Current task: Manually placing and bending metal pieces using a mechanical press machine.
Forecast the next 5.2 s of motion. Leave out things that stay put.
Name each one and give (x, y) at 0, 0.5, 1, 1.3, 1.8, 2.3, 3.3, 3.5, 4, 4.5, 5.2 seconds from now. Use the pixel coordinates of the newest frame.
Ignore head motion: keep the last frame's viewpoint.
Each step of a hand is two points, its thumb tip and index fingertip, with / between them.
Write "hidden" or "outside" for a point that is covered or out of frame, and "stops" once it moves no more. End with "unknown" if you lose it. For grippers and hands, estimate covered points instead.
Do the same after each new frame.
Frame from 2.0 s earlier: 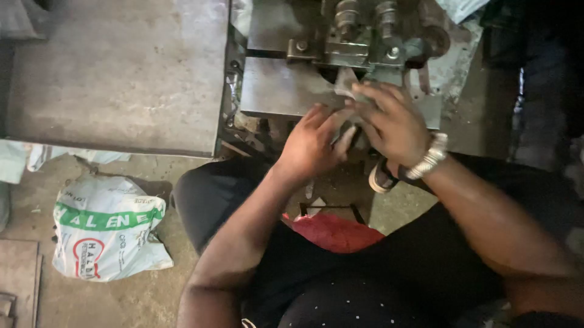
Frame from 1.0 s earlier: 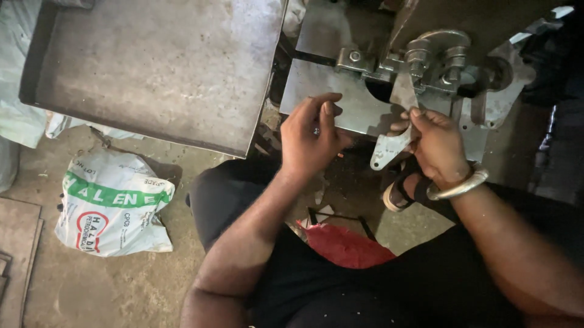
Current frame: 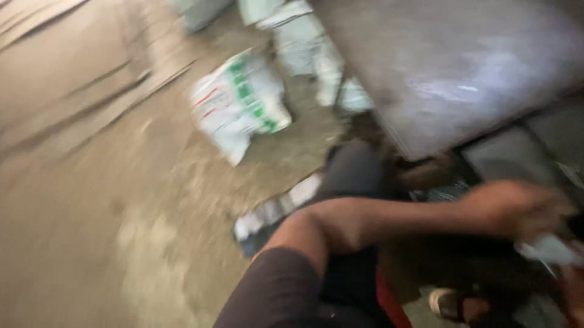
single flat metal bracket: (551, 251) outside outside hidden hidden hidden hidden hidden hidden hidden hidden
left hand: (548, 228)/(561, 206) (570, 254)/(577, 254) (565, 320)/(574, 317) outside outside outside outside outside outside outside outside
right hand: (525, 306)/(521, 300) outside outside outside outside outside outside outside outside outside outside

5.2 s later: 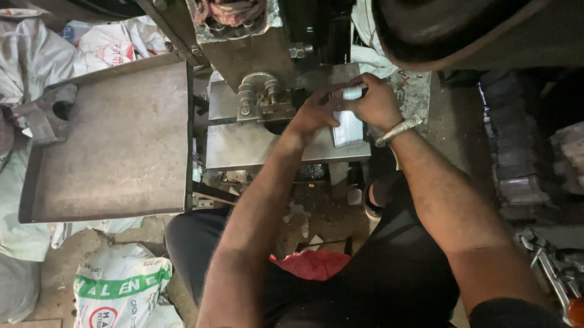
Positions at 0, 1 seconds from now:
left hand: (340, 94)/(342, 91) (327, 151)/(314, 121)
right hand: (338, 106)/(354, 84) (329, 106)/(359, 97)

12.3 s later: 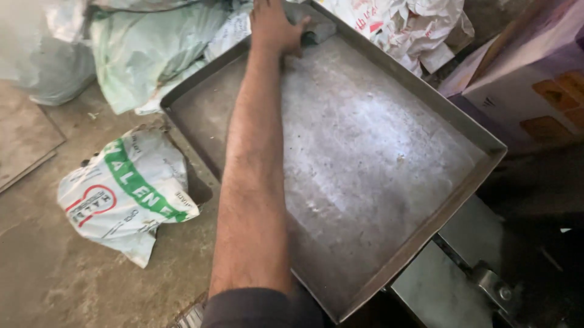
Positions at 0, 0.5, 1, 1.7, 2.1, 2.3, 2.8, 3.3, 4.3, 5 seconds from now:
stack of metal brackets: (301, 26) (282, 24) (310, 96) (378, 189) (394, 196) (378, 199) (377, 212) (462, 287) (506, 263) (504, 292)
left hand: (307, 26)/outside (296, 28)/(271, 21) (327, 100)/(289, 60) (402, 199)/(356, 156) (400, 212)/(363, 152) (380, 191)/(353, 143) (394, 193)/(397, 166) (511, 297)/(514, 255) (516, 322)/(533, 260) (474, 327)/(498, 304)

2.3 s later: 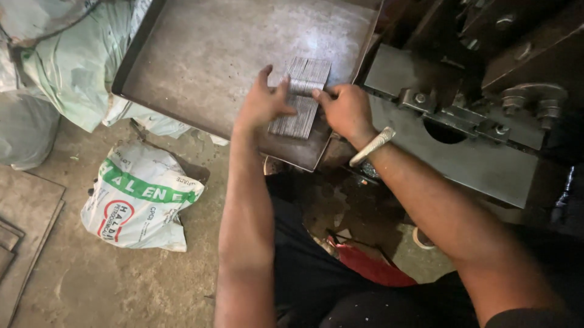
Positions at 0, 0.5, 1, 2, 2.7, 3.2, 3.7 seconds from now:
stack of metal brackets: (301, 97) (305, 106) (374, 125) (402, 96) (399, 112) hidden hidden
left hand: (298, 89)/(268, 65) (309, 86)/(306, 66) (395, 108)/(393, 82) (422, 132)/(417, 85) (391, 146)/(400, 123) unknown
right hand: (313, 92)/(322, 102) (317, 93)/(327, 110) (397, 128)/(387, 136) (423, 188)/(427, 186) (404, 258)/(404, 232) (398, 285)/(398, 261) (376, 262)/(380, 254)

